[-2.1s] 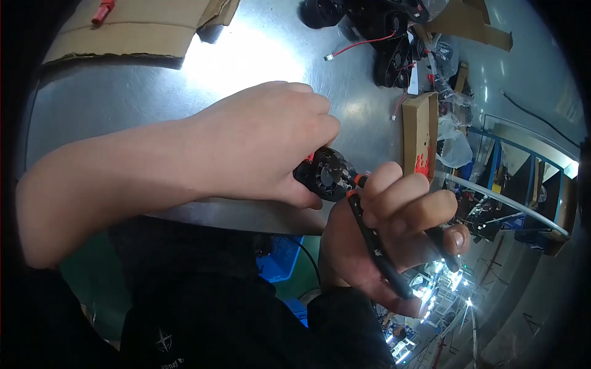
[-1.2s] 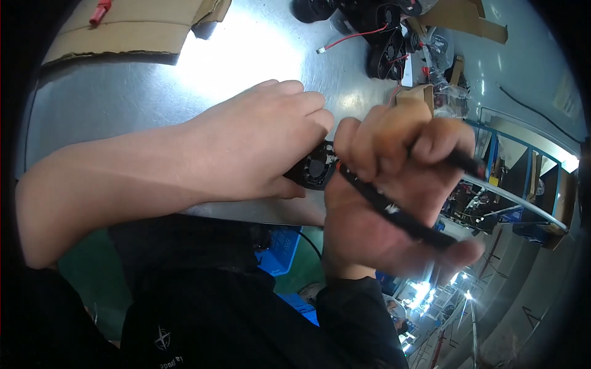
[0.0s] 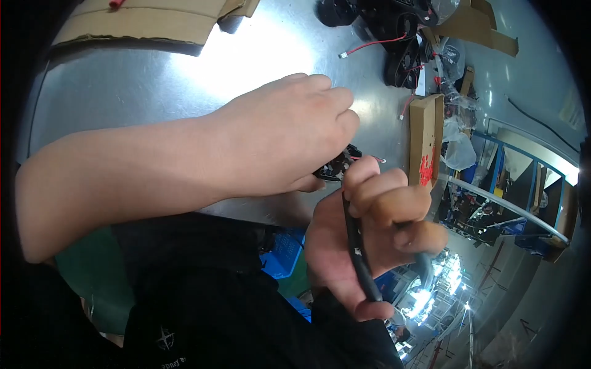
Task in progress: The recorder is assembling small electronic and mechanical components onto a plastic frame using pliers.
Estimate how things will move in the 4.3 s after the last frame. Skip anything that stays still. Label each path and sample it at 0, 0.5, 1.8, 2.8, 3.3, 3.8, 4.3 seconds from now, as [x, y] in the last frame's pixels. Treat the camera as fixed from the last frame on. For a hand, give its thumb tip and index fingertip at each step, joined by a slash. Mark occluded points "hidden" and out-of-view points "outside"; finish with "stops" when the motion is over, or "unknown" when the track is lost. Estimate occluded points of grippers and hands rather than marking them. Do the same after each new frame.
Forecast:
black-handled cutting pliers: [369, 221] [330, 241] [402, 204] [361, 222] [409, 229] [436, 226] [415, 154]
black oval plastic fan frame: [332, 166] [336, 168] [331, 169] [328, 160] [328, 157] [330, 151] [347, 96]
left hand: [311, 165]/[326, 134] [310, 172]/[318, 136] [309, 173]/[324, 138] [308, 166]/[323, 132] [312, 175]/[322, 129] [308, 172]/[330, 124] [392, 48]/[361, 74]
right hand: [393, 334]/[402, 242] [312, 347]/[350, 270] [462, 300]/[464, 205] [383, 334]/[406, 234] [423, 330]/[459, 247] [438, 309]/[470, 226] [377, 135]/[421, 93]

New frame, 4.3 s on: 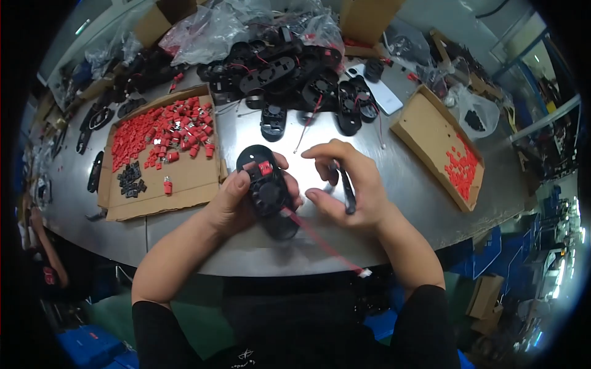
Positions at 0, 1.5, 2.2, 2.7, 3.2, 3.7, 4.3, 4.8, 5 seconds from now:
black-handled cutting pliers: [345, 184] [327, 206] [333, 196] [355, 181] [345, 194] [327, 191] [341, 196] [337, 201] [334, 210]
black oval plastic fan frame: [268, 192] [305, 203] [306, 200] [309, 204] [312, 207] [310, 197] [315, 196] stops
left hand: [241, 175]/[291, 162] [302, 226]/[298, 188] [309, 215]/[300, 184] [304, 217]/[306, 182] [304, 218]/[302, 188] [312, 214]/[302, 184] stops
right hand: [311, 193]/[305, 153] [403, 261]/[327, 168] [336, 211]/[328, 206] [389, 177]/[337, 209] [367, 194]/[320, 222] [418, 248]/[305, 195] [428, 233]/[335, 160] [418, 242]/[328, 163] [398, 278]/[333, 189]

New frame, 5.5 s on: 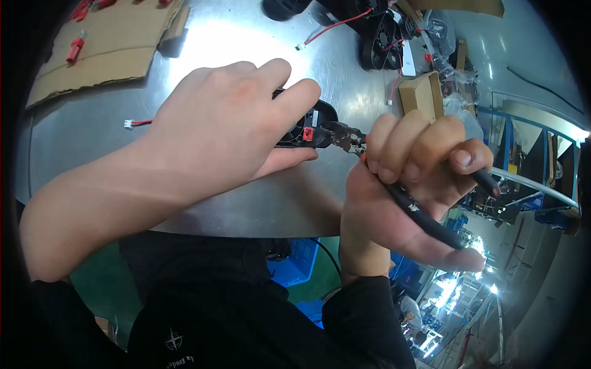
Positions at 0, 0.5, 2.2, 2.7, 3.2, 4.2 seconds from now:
black-handled cutting pliers: [404, 180] [405, 181] [416, 178] [410, 132] [402, 106] [359, 89]
black oval plastic fan frame: [300, 125] [307, 124] [327, 132] [328, 122] [150, 101] hidden
left hand: [287, 150]/[294, 98] [282, 154]/[299, 101] [288, 133]/[295, 81] [291, 126]/[290, 77] [200, 100]/[187, 20] unknown
right hand: [473, 293]/[469, 162] [477, 294]/[461, 167] [471, 250]/[404, 111] [479, 178]/[420, 98] [467, 129]/[438, 82] [409, 65]/[364, 44]

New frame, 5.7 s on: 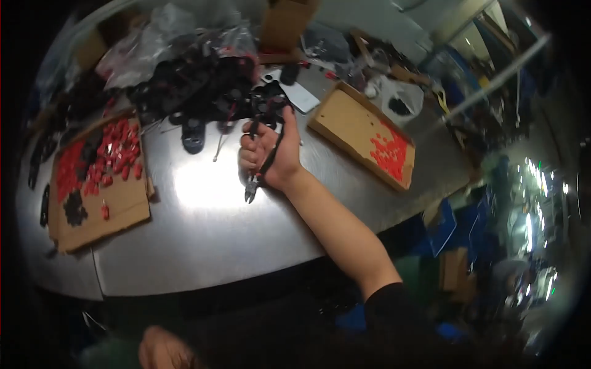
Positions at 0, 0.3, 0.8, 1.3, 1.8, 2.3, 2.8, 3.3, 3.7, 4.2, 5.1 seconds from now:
black-handled cutting pliers: [262, 161] [261, 151] [280, 147] [261, 147] [256, 151] [264, 137] [271, 145] stops
black oval plastic fan frame: hidden hidden hidden hidden [159, 94] [116, 82] [194, 242] [196, 182] [209, 146] [215, 157] [209, 177]
red cylindrical connector with metal pins: [105, 211] [105, 211] [105, 211] [105, 211] [105, 211] [105, 211] [105, 211] [130, 194] [154, 180] [190, 160] [189, 166]
right hand: [289, 104]/[246, 129] [286, 92]/[248, 119] [302, 93]/[262, 115] [286, 94]/[248, 118] [282, 96]/[244, 118] [290, 88]/[245, 107] [223, 197]/[200, 140] [217, 198]/[211, 162] [224, 175]/[221, 128] [223, 186]/[225, 149] [222, 201]/[219, 156]

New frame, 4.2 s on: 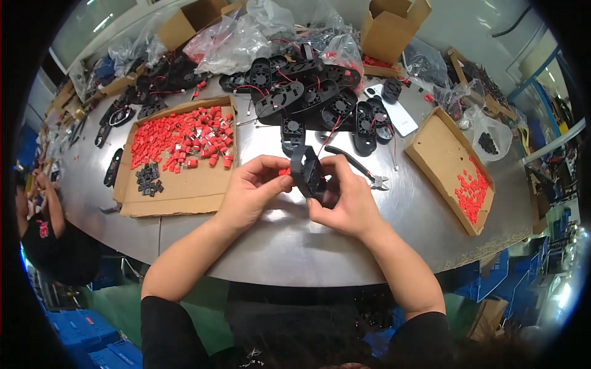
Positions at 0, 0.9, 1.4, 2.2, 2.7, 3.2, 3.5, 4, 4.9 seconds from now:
black oval plastic fan frame: [307, 173] [299, 194] [301, 205] [311, 193] [313, 206] [329, 233] [328, 242] [327, 238] [337, 238]
red cylindrical connector with metal pins: [284, 173] [284, 180] [284, 192] [286, 185] [301, 193] [307, 207] [310, 215] [316, 228] hidden
left hand: [286, 179]/[289, 165] [267, 173]/[281, 168] [270, 192]/[276, 183] [288, 162]/[301, 172] [302, 169]/[314, 181] [320, 211]/[319, 213] [320, 221]/[315, 218] [323, 250]/[314, 219] [337, 256]/[331, 222]
right hand: [309, 203]/[319, 168] [306, 219]/[315, 177] [300, 237]/[307, 195] [314, 219]/[321, 181] [304, 222]/[309, 184] [317, 244]/[329, 211] [322, 250]/[333, 218] [327, 254]/[335, 201] [332, 256]/[336, 198]

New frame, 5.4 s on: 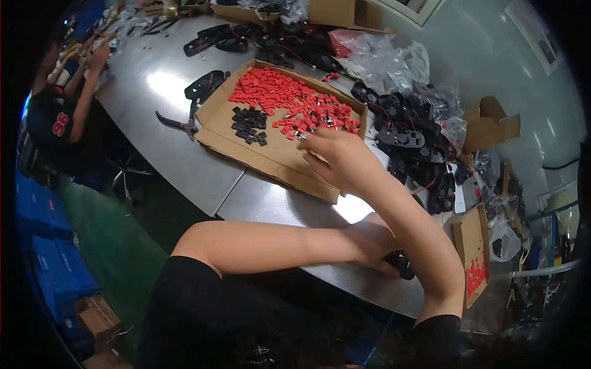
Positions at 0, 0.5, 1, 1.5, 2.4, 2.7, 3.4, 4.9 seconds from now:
black-handled cutting pliers: [427, 226] [427, 226] [427, 226] [427, 226] [427, 226] [427, 226] [420, 227] [434, 248]
black oval plastic fan frame: [400, 263] [402, 264] [395, 263] [393, 263] [386, 262] [388, 262] [397, 263] [398, 258]
small red plastic clip: hidden [300, 126] [405, 231] [408, 229] [392, 253] [392, 251] [389, 255] [394, 250]
left hand: [394, 280]/[409, 251] [397, 275]/[408, 245] [388, 277]/[389, 250] [383, 277]/[387, 249] [383, 275]/[388, 250] [384, 271]/[386, 249] [389, 276]/[388, 247] [392, 273]/[390, 245]
right hand: [310, 159]/[304, 150] [302, 132]/[301, 121] [411, 231]/[415, 225] [412, 235]/[415, 230] [398, 264]/[400, 256] [398, 267]/[398, 254] [413, 249]/[425, 207] [465, 282]/[462, 220]

